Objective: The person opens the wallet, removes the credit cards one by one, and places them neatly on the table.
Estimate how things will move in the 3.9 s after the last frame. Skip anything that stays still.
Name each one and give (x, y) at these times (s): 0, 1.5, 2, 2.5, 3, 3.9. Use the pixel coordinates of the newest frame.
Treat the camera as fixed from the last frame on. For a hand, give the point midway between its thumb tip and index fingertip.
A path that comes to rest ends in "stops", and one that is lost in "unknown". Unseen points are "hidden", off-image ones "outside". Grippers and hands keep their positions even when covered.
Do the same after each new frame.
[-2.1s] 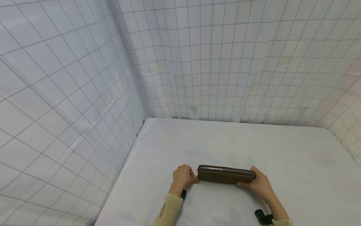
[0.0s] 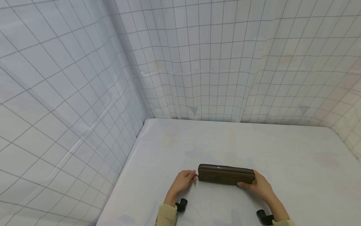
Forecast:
left hand: (190, 175) (196, 165) (202, 167) (216, 169) (225, 169) (246, 173)

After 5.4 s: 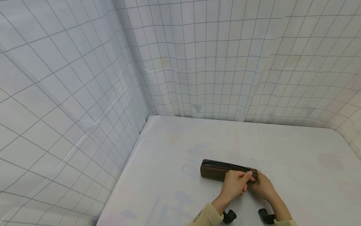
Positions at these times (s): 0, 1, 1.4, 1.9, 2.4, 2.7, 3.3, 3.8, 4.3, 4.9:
left hand: (247, 176) (243, 181) (231, 174) (197, 152) (207, 167) (208, 169) stops
right hand: (242, 181) (242, 178) (239, 177) (238, 177) (238, 177) (238, 177) (236, 173) (240, 169) (243, 166) (248, 169)

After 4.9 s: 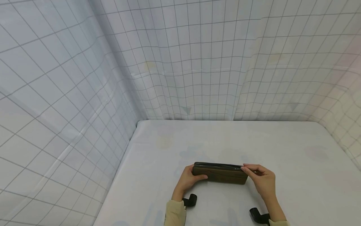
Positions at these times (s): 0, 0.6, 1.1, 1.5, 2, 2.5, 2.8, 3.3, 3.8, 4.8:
right hand: (239, 168) (241, 168) (245, 169) (246, 171) (244, 175) (244, 178) (244, 180) (246, 186) (245, 185) (247, 187)

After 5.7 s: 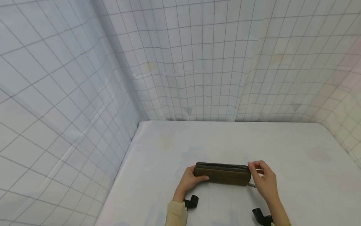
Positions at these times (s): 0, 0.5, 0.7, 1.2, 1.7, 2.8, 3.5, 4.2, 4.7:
left hand: (203, 174) (202, 173) (202, 173) (198, 166) (196, 163) (195, 165) stops
right hand: (243, 165) (235, 167) (235, 167) (234, 167) (234, 168) (235, 169) (236, 172) (225, 157) (213, 160)

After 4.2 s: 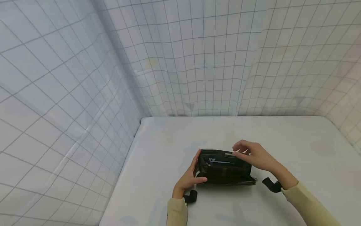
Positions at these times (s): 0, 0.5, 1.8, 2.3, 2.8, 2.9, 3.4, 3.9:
right hand: (228, 152) (216, 155) stops

